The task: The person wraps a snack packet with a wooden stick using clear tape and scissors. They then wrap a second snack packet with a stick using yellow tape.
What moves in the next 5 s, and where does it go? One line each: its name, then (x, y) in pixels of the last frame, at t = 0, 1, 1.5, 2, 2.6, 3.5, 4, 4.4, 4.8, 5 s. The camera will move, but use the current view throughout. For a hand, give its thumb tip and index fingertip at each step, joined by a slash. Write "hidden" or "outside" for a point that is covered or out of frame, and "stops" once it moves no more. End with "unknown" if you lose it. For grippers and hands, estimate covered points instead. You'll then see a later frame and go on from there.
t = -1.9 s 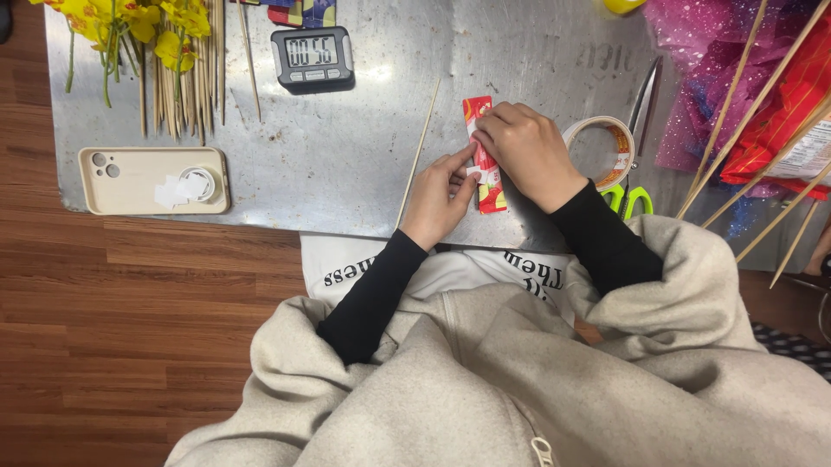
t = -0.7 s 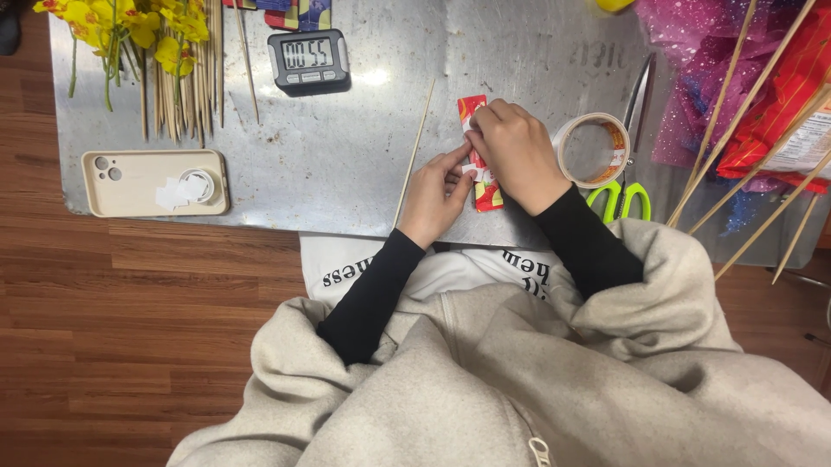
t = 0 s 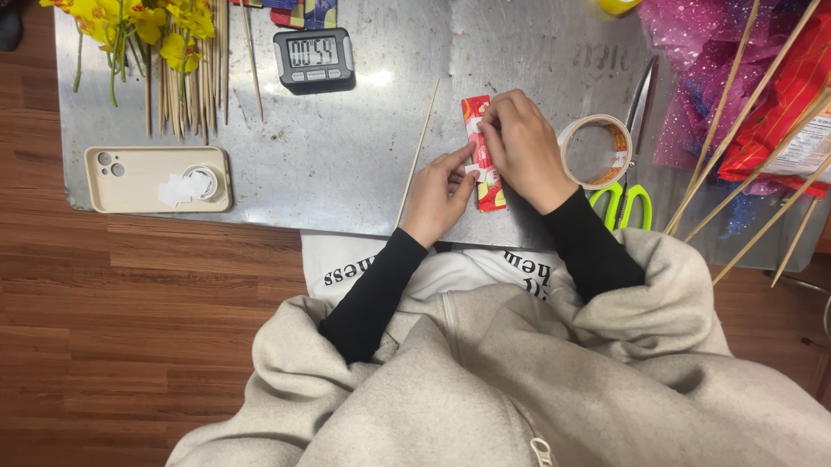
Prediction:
white tape backing paper: (473, 169) (472, 168) (472, 168) (472, 168) (471, 169) (432, 173) (199, 193) (153, 197) hidden hidden
left hand: (474, 174)/(470, 144) (473, 174)/(469, 144) (473, 174)/(471, 144) (474, 174)/(469, 144) (473, 173)/(469, 143) (433, 169)/(436, 158) (201, 195)/(190, 177) (143, 194)/(132, 176) (167, 185)/(159, 171) (173, 181)/(168, 168)
right hand: (484, 126)/(490, 124) (478, 129)/(477, 124) (479, 131)/(477, 127) (479, 133)/(481, 127) (479, 131)/(484, 121) (439, 167)/(443, 158) (214, 203)/(197, 175) (160, 199)/(141, 180) (198, 182)/(184, 168) (238, 174)/(225, 161)

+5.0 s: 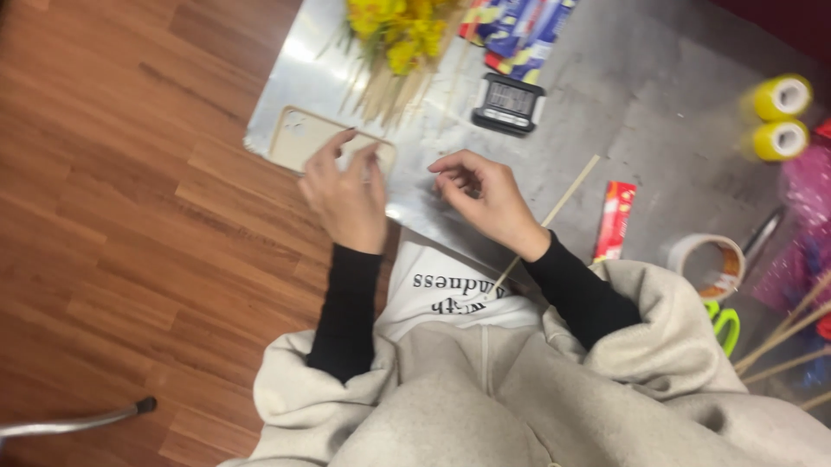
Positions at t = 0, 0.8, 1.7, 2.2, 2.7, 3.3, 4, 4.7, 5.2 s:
red snack packet: (613, 227) (613, 227) (613, 227) (624, 233) (629, 226) (629, 225) (633, 228) (642, 230) (643, 230)
wooden stick: (547, 221) (547, 221) (630, 268) (639, 274) (631, 275) (630, 275) (628, 278) (636, 281) (634, 275)
left hand: (370, 164)/(376, 152) (517, 222)/(506, 217) (644, 289)/(637, 258) (626, 286)/(650, 194) (631, 277)/(650, 195) (626, 276)/(647, 203) (625, 283)/(645, 204) (636, 286)/(645, 207) (646, 284)/(638, 206)
right hand: (438, 180)/(432, 165) (517, 189)/(527, 192) (654, 269)/(658, 246) (659, 280)/(663, 258) (646, 278)/(649, 254) (643, 274)/(642, 252) (641, 288)/(638, 271) (653, 294)/(646, 278) (646, 294)/(653, 270)

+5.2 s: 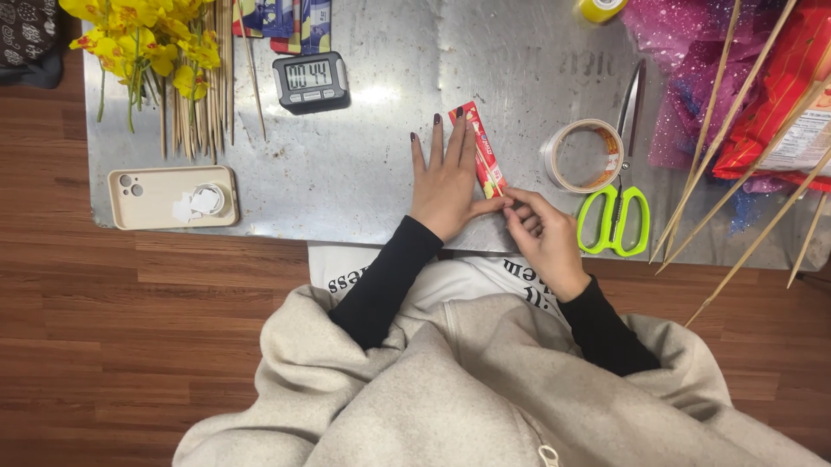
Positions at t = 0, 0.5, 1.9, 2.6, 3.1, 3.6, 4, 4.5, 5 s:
wooden stick: (504, 198) (503, 203) (524, 222) stops
yellow tape roll: (602, 6) (602, 6) (602, 6) outside (602, 130) (540, 183) (531, 191) (531, 176) (532, 170)
left hand: (508, 204)/(470, 130) (505, 203)/(469, 130) (600, 41)/(615, 6) (635, 28)/(636, 5) (616, 167)/(627, 138) (545, 223)/(558, 200) (537, 230)/(547, 207) (535, 208)/(547, 190) (541, 203)/(547, 181)
right hand: (511, 214)/(506, 188) (504, 215)/(524, 180) (637, 50)/(646, 23) (662, 17)/outside (633, 155)/(647, 118) (569, 191)/(577, 176) (564, 184)/(564, 180) (561, 182)/(577, 178) (563, 179)/(586, 171)

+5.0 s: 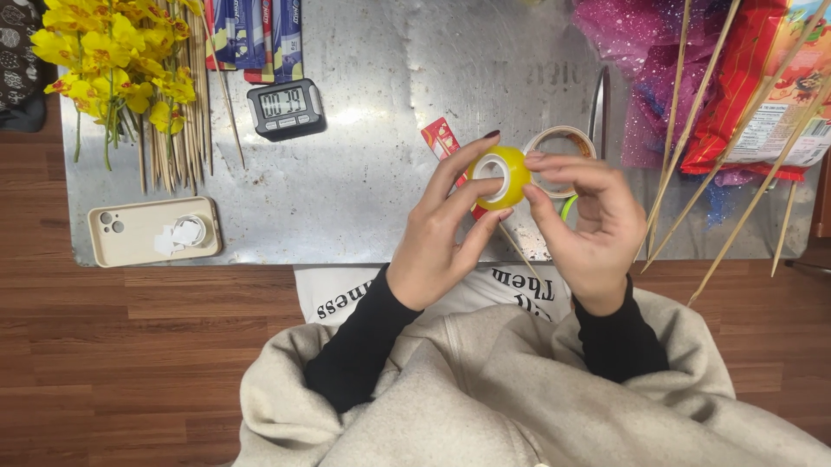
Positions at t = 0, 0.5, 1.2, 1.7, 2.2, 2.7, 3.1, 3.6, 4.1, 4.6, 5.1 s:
yellow tape roll: (499, 178) (499, 178) (489, 172) (492, 178) (494, 186) (497, 182) (499, 179) (500, 182) (504, 199) (516, 239) (535, 246)
left hand: (507, 209)/(510, 187) (504, 211)/(509, 190) (496, 203)/(497, 182) (498, 209)/(502, 189) (499, 215)/(505, 195) (504, 212)/(502, 191) (506, 208)/(504, 187) (514, 212)/(501, 194) (530, 220)/(506, 152) (534, 230)/(534, 187) (557, 251)/(562, 177)
right hand: (526, 184)/(545, 176) (532, 184)/(558, 176) (514, 184)/(529, 174) (529, 182)/(536, 178) (530, 185)/(532, 184) (523, 187)/(555, 157) (532, 175)/(551, 170) (517, 181)/(557, 127) (534, 177)/(577, 173) (532, 158)/(578, 153) (572, 154)/(585, 139)

